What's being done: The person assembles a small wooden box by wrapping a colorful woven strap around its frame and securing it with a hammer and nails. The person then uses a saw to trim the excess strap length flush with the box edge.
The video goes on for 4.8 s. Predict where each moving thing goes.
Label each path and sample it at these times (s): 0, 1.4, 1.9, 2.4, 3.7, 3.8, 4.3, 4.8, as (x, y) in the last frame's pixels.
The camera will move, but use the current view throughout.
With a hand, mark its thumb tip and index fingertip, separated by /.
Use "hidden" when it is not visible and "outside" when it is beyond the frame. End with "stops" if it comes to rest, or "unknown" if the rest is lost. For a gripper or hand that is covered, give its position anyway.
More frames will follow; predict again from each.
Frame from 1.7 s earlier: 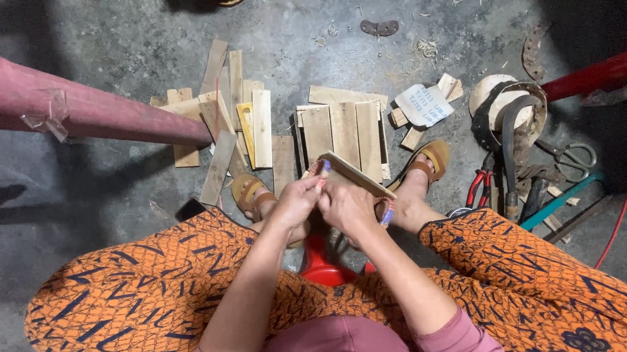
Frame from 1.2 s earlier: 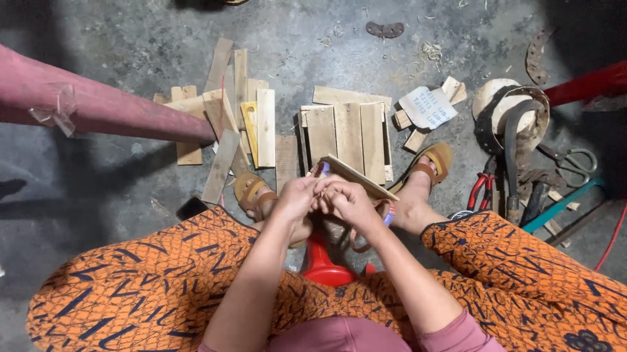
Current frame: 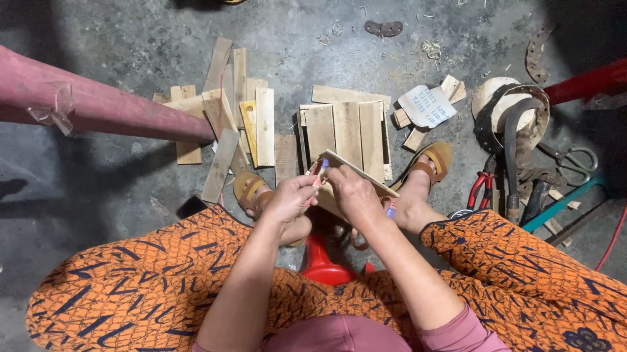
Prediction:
left hand: (316, 186)/(320, 177) (329, 193)/(327, 178) (329, 192)/(325, 178) (324, 190)/(326, 182) (317, 198)/(318, 179) (318, 198)/(318, 180) (320, 202)/(321, 183) (320, 201)/(326, 189)
right hand: (333, 180)/(331, 181) (329, 176)/(327, 172) (332, 177)/(330, 175) (328, 178)/(324, 177) (330, 183)/(335, 189) (330, 185)/(337, 189) (336, 193)/(339, 195) (331, 195)/(337, 194)

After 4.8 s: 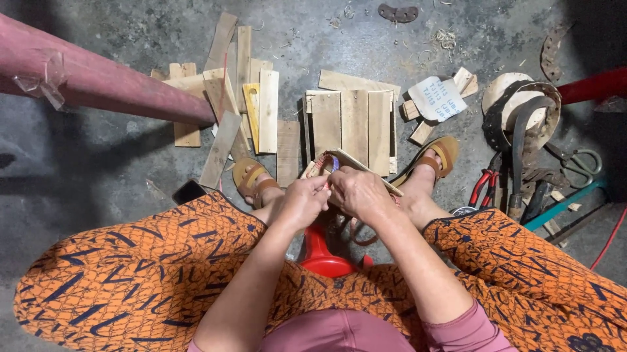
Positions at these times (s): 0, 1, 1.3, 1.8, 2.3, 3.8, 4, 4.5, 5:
right hand: (336, 188)/(342, 187) (341, 181)/(335, 174) (341, 188)/(344, 178) (341, 179)/(343, 181) (339, 179)/(344, 178) (343, 187)/(343, 184) (342, 188)/(346, 181) (338, 188)/(343, 177) (341, 185)/(343, 173)

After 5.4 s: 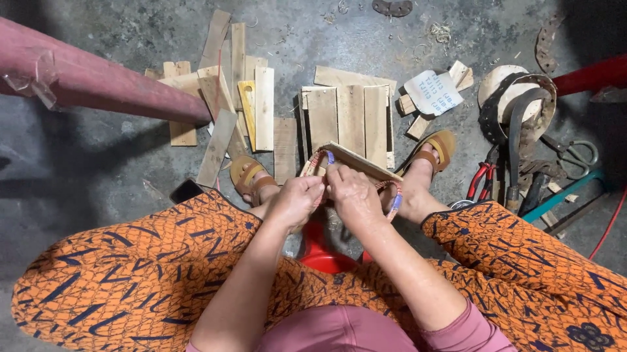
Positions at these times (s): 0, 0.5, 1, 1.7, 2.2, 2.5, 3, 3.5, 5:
left hand: (317, 189)/(325, 182) (317, 184)/(328, 180) (317, 186)/(326, 191) (318, 185)/(325, 182) (322, 191)/(325, 205) (317, 182)/(321, 174) (324, 185)/(328, 175) (318, 180)/(318, 173) (332, 165)/(337, 173)
right hand: (330, 186)/(333, 170) (328, 186)/(328, 180) (330, 183)/(328, 180) (335, 173)/(337, 170) (333, 177)/(331, 180) (338, 187)/(339, 189) (330, 180)/(327, 188) (331, 198)/(328, 202) (345, 174)/(341, 182)

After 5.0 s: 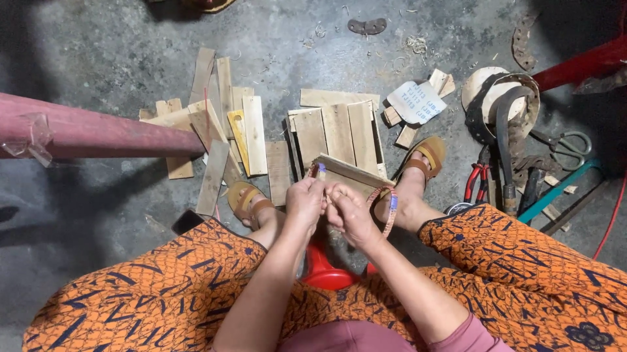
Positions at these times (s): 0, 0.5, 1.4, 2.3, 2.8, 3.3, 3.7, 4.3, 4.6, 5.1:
wooden slat frame with woven hoops: (351, 186) (332, 188) (344, 171) (347, 172) (341, 174) (344, 175) (337, 176) (335, 178) (331, 171) (323, 156)
left hand: (321, 182)/(327, 189) (299, 186)/(299, 184) (319, 161)/(327, 134) (340, 156)/(349, 117) (298, 174)/(308, 137) (325, 168)/(324, 143) (319, 168)/(322, 142) (279, 155)/(272, 155) (284, 163)/(277, 147) (278, 158)/(253, 123)
right hand: (335, 189)/(331, 198) (346, 177)/(349, 158) (376, 148)/(369, 126) (356, 156)/(353, 138) (349, 156)/(345, 136) (350, 151)/(345, 132) (346, 159)/(342, 139) (370, 156)/(356, 139) (383, 159)/(378, 131) (385, 141)/(374, 145)

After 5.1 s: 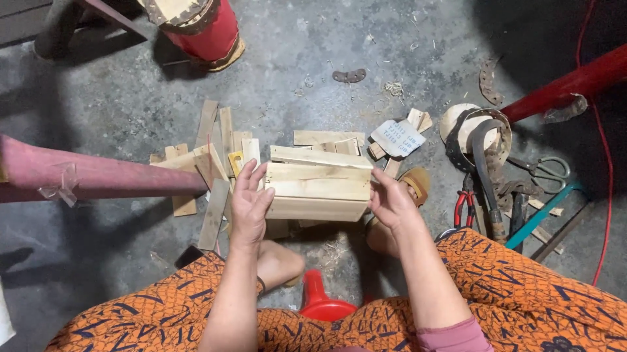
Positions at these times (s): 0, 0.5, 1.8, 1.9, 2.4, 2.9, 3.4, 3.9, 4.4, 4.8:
wooden slat frame with woven hoops: (318, 186) (324, 175) (326, 160) (334, 160) (331, 174) (343, 175) (327, 179) (299, 187) (290, 179) (288, 185)
teal hacksaw: (551, 221) (551, 221) (551, 221) (551, 221) (551, 221) (551, 221) (564, 224) (560, 213) (543, 216) (565, 225)
left hand: (275, 191)/(250, 159) (259, 192)/(251, 163) (314, 200)/(321, 193) (307, 199)/(308, 181) (305, 203)/(293, 196) (301, 180)/(296, 179) (294, 181)/(296, 184) (283, 200)/(279, 196) (278, 188)/(272, 187) (277, 189)/(270, 187)
right hand: (377, 168)/(368, 172) (371, 177)/(368, 157) (337, 200)/(332, 196) (326, 199)/(325, 193) (334, 210)/(331, 205) (557, 302)/(542, 256) (518, 247)/(514, 229) (526, 239)/(522, 228) (499, 234)/(521, 228) (515, 245)/(538, 233)

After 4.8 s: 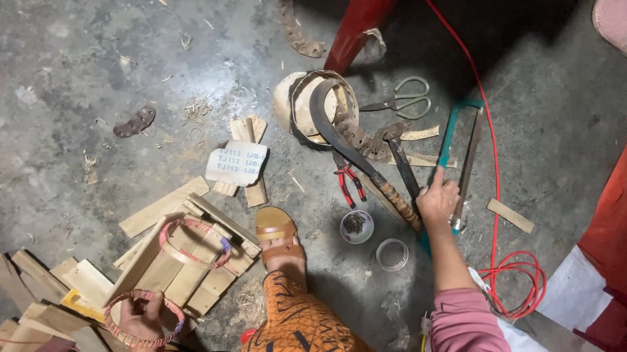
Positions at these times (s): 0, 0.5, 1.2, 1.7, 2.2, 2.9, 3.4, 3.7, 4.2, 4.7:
wooden slat frame with woven hoops: (168, 277) (173, 276) (181, 270) (194, 248) (187, 251) (189, 245) (181, 253) (189, 265) (130, 285) (182, 273)
teal hacksaw: (456, 171) (466, 188) (272, 108) (261, 93) stops
long-handled sickle: (382, 184) (382, 184) (382, 184) (401, 184) (389, 183) (369, 174) stops
black-handled claw hammer: (405, 172) (405, 172) (405, 172) (405, 172) (405, 172) (417, 164) (467, 171) (341, 195) (275, 222) (271, 220)
left hand: (156, 295)/(148, 297) (161, 298)/(152, 297) (168, 294)/(160, 293) (152, 269)/(152, 272) (187, 299)/(155, 281) (129, 278)/(147, 270) (132, 288)/(144, 283) (159, 290)/(150, 291) (167, 319)/(180, 306) (228, 267)/(213, 252)
right hand: (427, 188)/(442, 167) (456, 217)/(471, 198) (277, 138)/(273, 115) (381, 179)/(387, 156) (375, 171)/(380, 149) (415, 178)/(422, 171) (470, 180)/(461, 167) (336, 215)/(333, 200) (268, 233)/(260, 210) (268, 230)/(264, 215)

